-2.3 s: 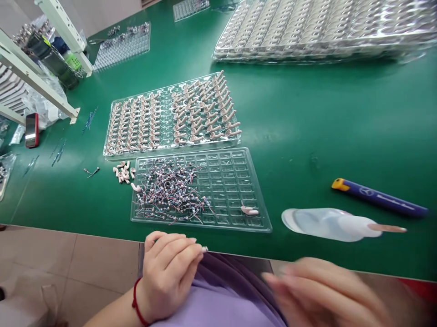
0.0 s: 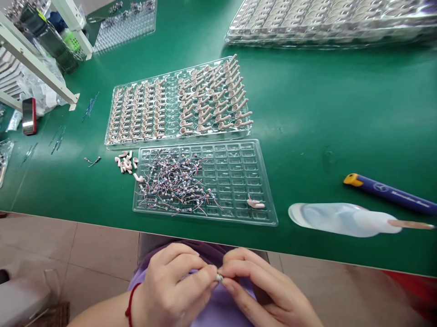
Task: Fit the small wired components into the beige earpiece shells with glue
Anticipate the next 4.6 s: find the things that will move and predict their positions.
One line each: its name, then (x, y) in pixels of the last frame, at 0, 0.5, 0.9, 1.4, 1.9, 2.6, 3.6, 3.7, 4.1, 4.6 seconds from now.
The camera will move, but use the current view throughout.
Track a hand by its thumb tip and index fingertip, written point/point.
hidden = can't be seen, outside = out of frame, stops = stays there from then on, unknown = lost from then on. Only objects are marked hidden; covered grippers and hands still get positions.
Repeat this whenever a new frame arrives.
beige earpiece shell with wire: (218, 277) (220, 280) (217, 282) (217, 280) (217, 280) (215, 278) (207, 261) (207, 261) (204, 256) (201, 250)
left hand: (211, 280)/(221, 275) (212, 284)/(224, 278) (212, 281)/(225, 283) (209, 278)/(221, 282) (199, 278)/(221, 278) (200, 276)/(220, 277) (213, 271)/(208, 267) (213, 271)/(208, 267) (211, 262)/(210, 259) (208, 252)/(206, 257)
right hand: (230, 278)/(224, 284) (230, 282)/(227, 289) (230, 284)/(221, 290) (229, 282)/(222, 290) (227, 284)/(223, 289) (224, 278)/(218, 286) (236, 269)/(236, 275) (240, 267)/(235, 267) (230, 274)/(219, 270) (218, 261)/(209, 262)

